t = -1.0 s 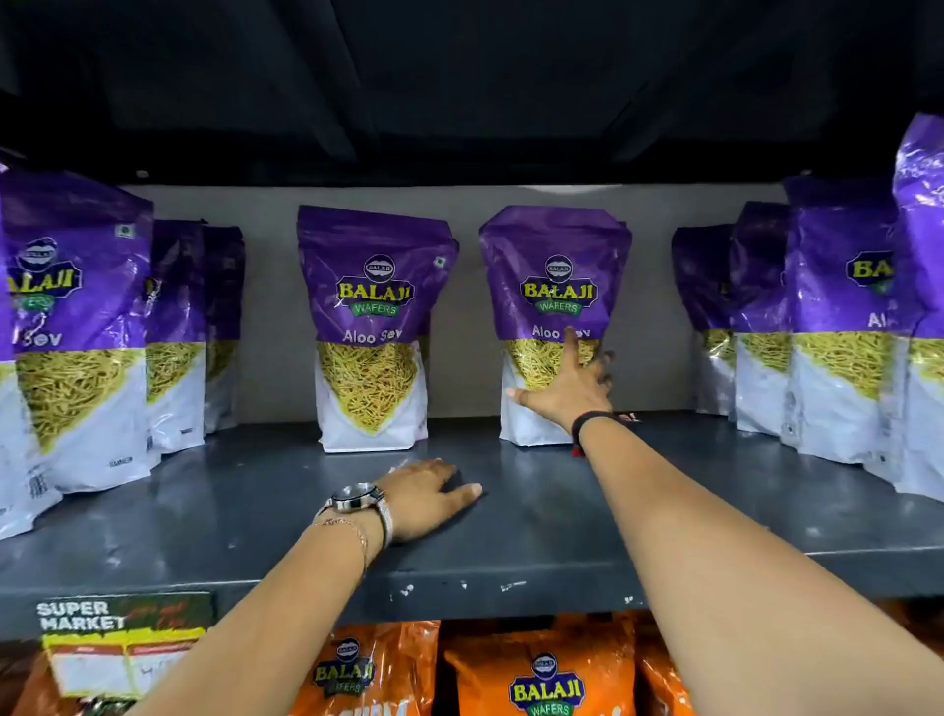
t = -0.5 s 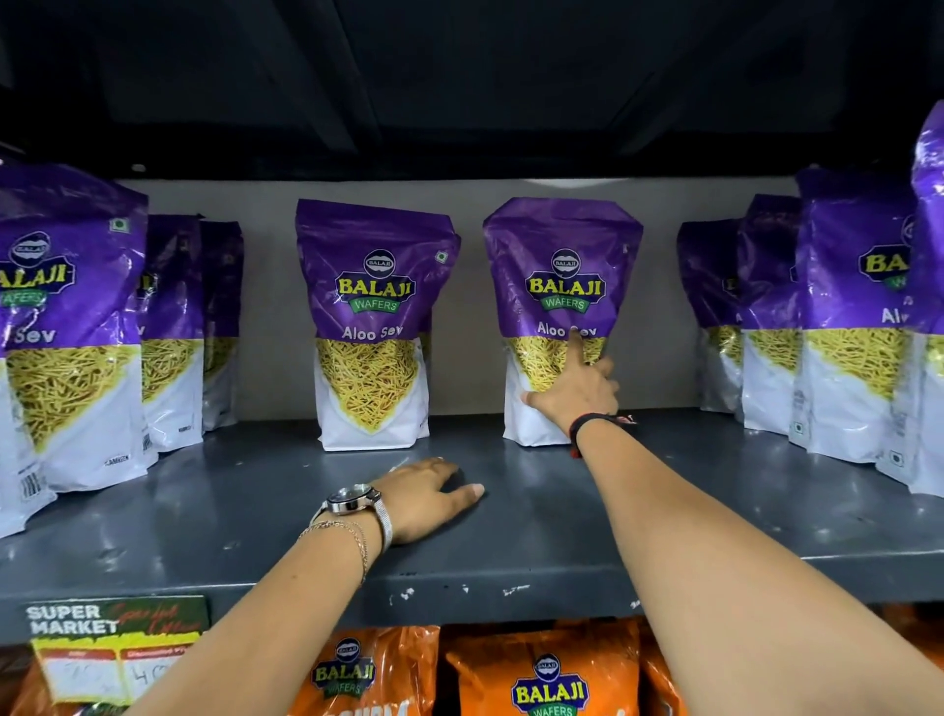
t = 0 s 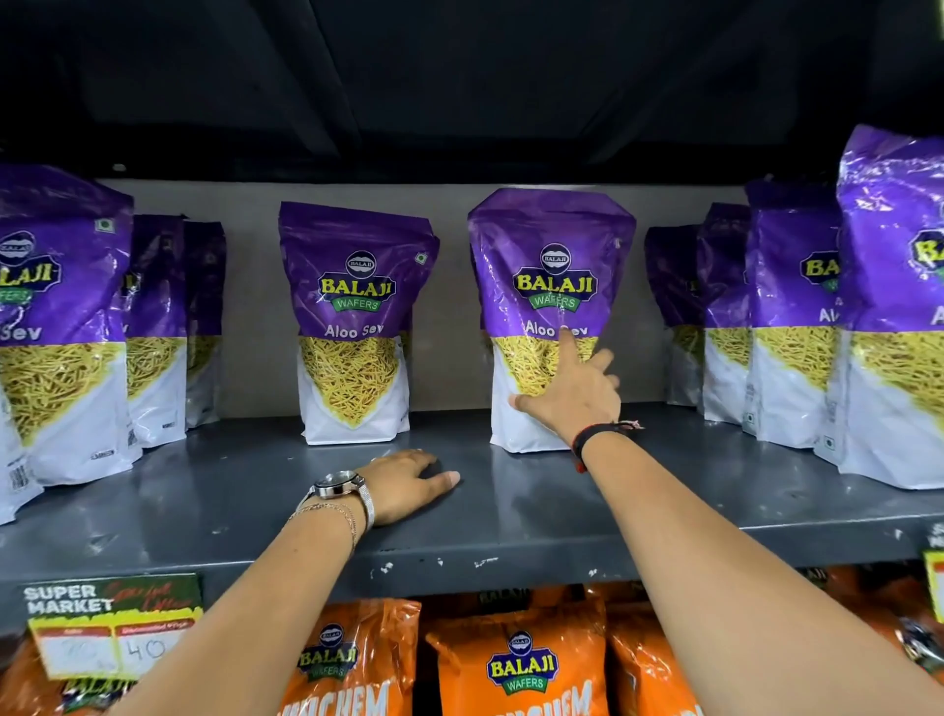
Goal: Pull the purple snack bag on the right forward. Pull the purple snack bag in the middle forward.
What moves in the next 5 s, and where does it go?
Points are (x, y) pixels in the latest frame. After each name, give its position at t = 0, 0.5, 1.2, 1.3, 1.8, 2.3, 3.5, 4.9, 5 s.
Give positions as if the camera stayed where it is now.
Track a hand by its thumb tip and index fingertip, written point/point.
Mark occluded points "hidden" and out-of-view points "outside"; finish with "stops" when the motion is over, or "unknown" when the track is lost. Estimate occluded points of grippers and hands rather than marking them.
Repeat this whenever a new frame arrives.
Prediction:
purple Balaji Aloo Sev snack bag: (550, 320) (568, 320) (596, 321) (598, 322) (605, 322) (606, 322) (589, 324) stops
purple Balaji Aloo Sev snack bag: (356, 323) (356, 323) (356, 323) (356, 323) (356, 323) (356, 323) (345, 325) (321, 327) (317, 328)
left hand: (459, 471)/(439, 451) (458, 473)/(438, 451) (458, 472)/(437, 454) (458, 472)/(439, 456) (458, 471)/(441, 457) (460, 472)/(440, 459) (250, 474)/(246, 465) stops
right hand: (512, 398)/(566, 328) (522, 409)/(587, 329) (535, 426)/(616, 332) (536, 426)/(618, 331) (541, 430)/(628, 331) (539, 432)/(627, 331) (290, 380)/(357, 308) (263, 406)/(328, 310) (258, 411)/(324, 311)

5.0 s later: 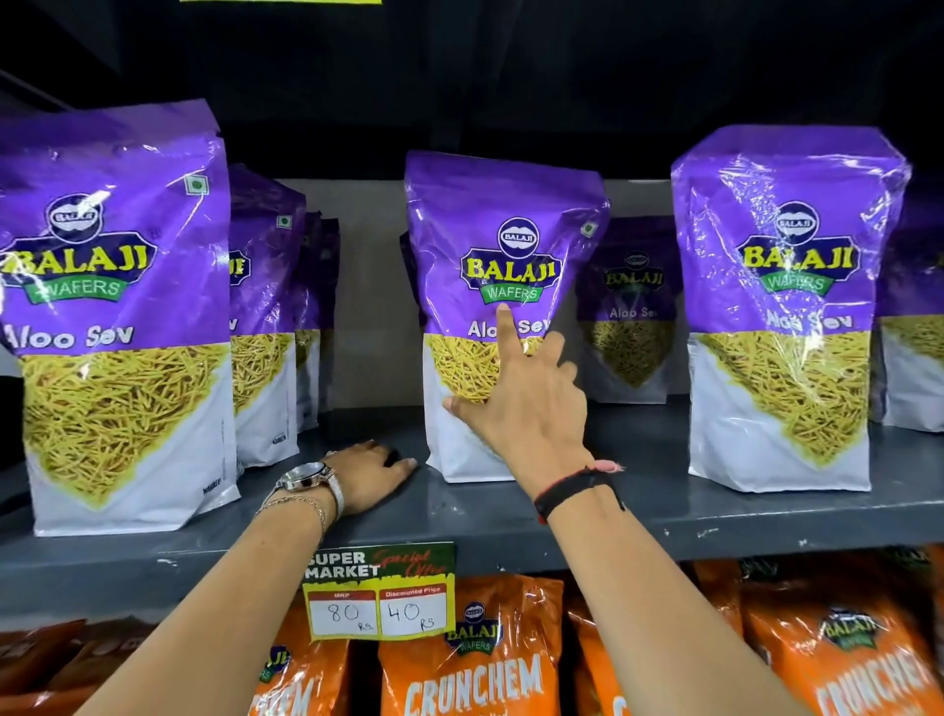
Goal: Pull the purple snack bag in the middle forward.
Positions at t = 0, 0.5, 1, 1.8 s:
right hand: (447, 396)/(503, 301) (444, 409)/(515, 297) (439, 425)/(521, 294) (455, 437)/(522, 308)

